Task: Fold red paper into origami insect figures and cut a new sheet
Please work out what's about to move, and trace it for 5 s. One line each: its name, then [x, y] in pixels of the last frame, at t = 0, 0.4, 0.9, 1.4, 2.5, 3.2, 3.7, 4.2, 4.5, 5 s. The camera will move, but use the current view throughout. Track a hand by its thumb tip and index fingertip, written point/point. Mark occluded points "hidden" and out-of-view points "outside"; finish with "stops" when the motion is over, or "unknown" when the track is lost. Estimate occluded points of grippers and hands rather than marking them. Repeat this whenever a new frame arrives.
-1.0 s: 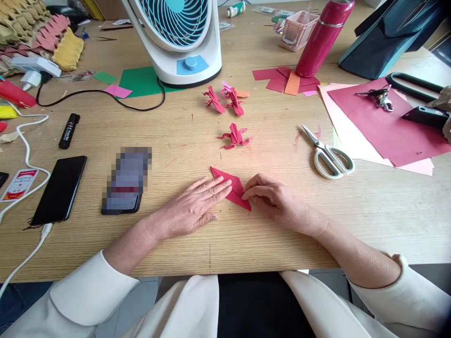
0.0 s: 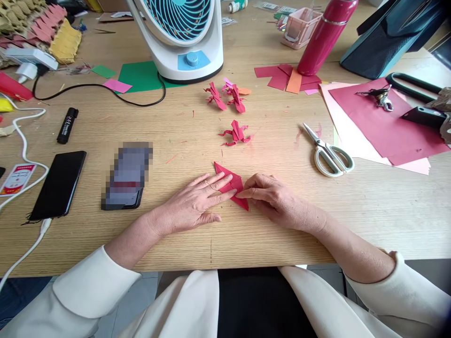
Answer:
partly folded red origami paper: [232, 185] [233, 185] [232, 184] [231, 190] [247, 182] [245, 196] [244, 195] [245, 190] [242, 187] [246, 182]
left hand: [224, 223]/[237, 193] [223, 223]/[237, 196] [223, 223]/[239, 197] [222, 199]/[233, 187] [255, 180]/[248, 165] [256, 190]/[239, 195] [251, 178]/[240, 195] [244, 178]/[233, 194] [241, 174]/[227, 190] [248, 190]/[247, 188]
right hand: [254, 200]/[235, 201] [255, 203]/[238, 208] [261, 209]/[243, 219] [260, 192]/[247, 198] [252, 184]/[255, 188] [255, 180]/[263, 188] [253, 179]/[260, 189] [249, 180]/[257, 188] [247, 186]/[254, 190] [252, 181]/[260, 190]

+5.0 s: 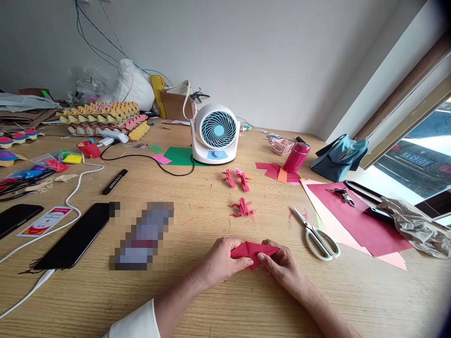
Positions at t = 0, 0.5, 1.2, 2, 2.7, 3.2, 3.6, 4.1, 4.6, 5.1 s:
left hand: [254, 263]/[252, 261] [252, 268]/[245, 269] [249, 256]/[245, 253] [252, 260]/[247, 255] [241, 246]/[247, 251] [244, 247]/[248, 253] [246, 254]/[247, 261] [247, 263]/[246, 264] [249, 265]/[248, 266] [250, 265]/[248, 267]
right hand: [259, 254]/[265, 264] [258, 259]/[267, 271] [263, 246]/[264, 252] [263, 245]/[265, 247] [266, 245]/[263, 243] [265, 252]/[263, 242] [253, 262]/[256, 261] [254, 263]/[252, 267] stops

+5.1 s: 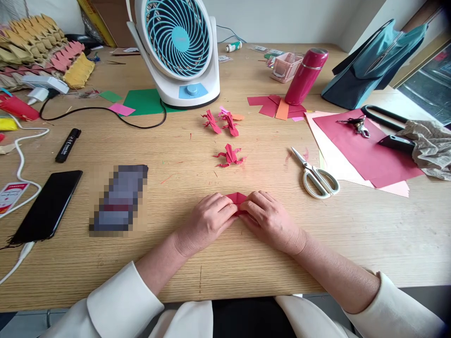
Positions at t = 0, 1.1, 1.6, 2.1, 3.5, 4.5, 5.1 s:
left hand: [237, 214]/[235, 216] [227, 206]/[233, 212] [235, 211]/[235, 212] [238, 209]/[236, 214] [235, 207]/[234, 214] stops
right hand: [241, 212]/[242, 214] [239, 213]/[242, 219] [238, 211]/[240, 214] [246, 209]/[245, 214] [256, 207]/[256, 211] [247, 210]/[252, 213] [249, 210]/[252, 213]

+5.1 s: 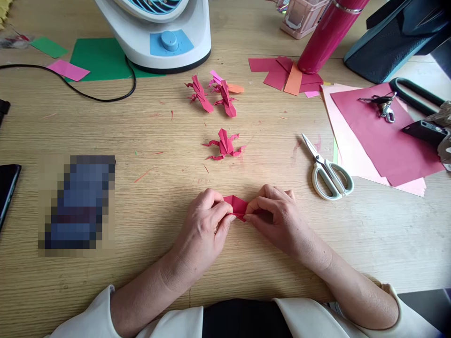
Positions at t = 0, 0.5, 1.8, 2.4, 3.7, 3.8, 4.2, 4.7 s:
left hand: [229, 212]/[234, 220] [228, 213]/[229, 222] [227, 210]/[229, 220] [227, 210]/[229, 218] [220, 212]/[225, 218] [217, 211]/[222, 216] [218, 234]/[234, 217] [210, 236]/[229, 216]
right hand: [247, 214]/[250, 219] [258, 212]/[258, 218] [267, 228]/[251, 222] [262, 227]/[242, 223] [254, 232]/[234, 218] [255, 232]/[234, 218] [253, 231]/[233, 219] [252, 230]/[233, 218]

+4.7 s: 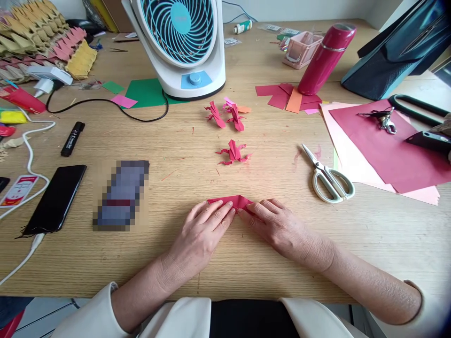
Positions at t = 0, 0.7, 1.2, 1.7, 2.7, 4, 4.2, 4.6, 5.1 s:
partly folded red origami paper: [237, 203] [240, 203] [241, 204] [243, 205] [248, 205] [230, 190] stops
left hand: [219, 227]/[236, 211] [234, 232]/[241, 209] [238, 236]/[244, 210] [239, 236]/[244, 209] [239, 208]/[240, 210] [241, 185]/[235, 188] [239, 187]/[234, 193] [242, 186]/[234, 194] [242, 184]/[237, 189]
right hand: [255, 224]/[239, 214] [262, 224]/[243, 213] [263, 222]/[243, 213] [275, 221]/[260, 216] [266, 206]/[255, 201] [234, 192]/[239, 196] [233, 196]/[240, 199] stops

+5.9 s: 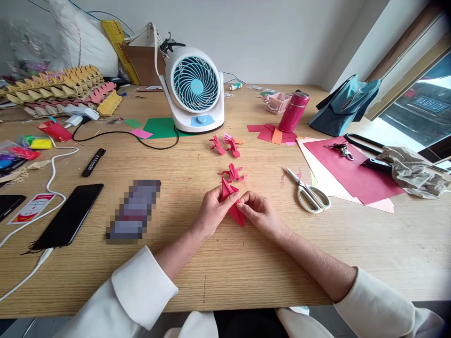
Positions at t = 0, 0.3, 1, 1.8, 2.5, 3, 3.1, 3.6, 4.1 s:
partly folded red origami paper: [233, 201] [233, 199] [234, 200] [237, 199] [242, 209] [235, 207] [234, 207] [238, 218] [240, 215]
left hand: [241, 193]/[236, 198] [242, 195]/[235, 199] [237, 195]/[232, 202] [244, 202]/[240, 200] [240, 207]/[239, 205] [237, 204]/[235, 206] [236, 206]/[237, 208] [235, 212]/[238, 215] [229, 229]/[240, 222]
right hand: [235, 204]/[241, 208] [237, 202]/[243, 208] [245, 196]/[248, 204] [244, 196]/[245, 201] [244, 206]/[248, 209] [246, 215]/[237, 209] [245, 216]/[236, 213] [245, 224]/[241, 224] [249, 225]/[245, 228]

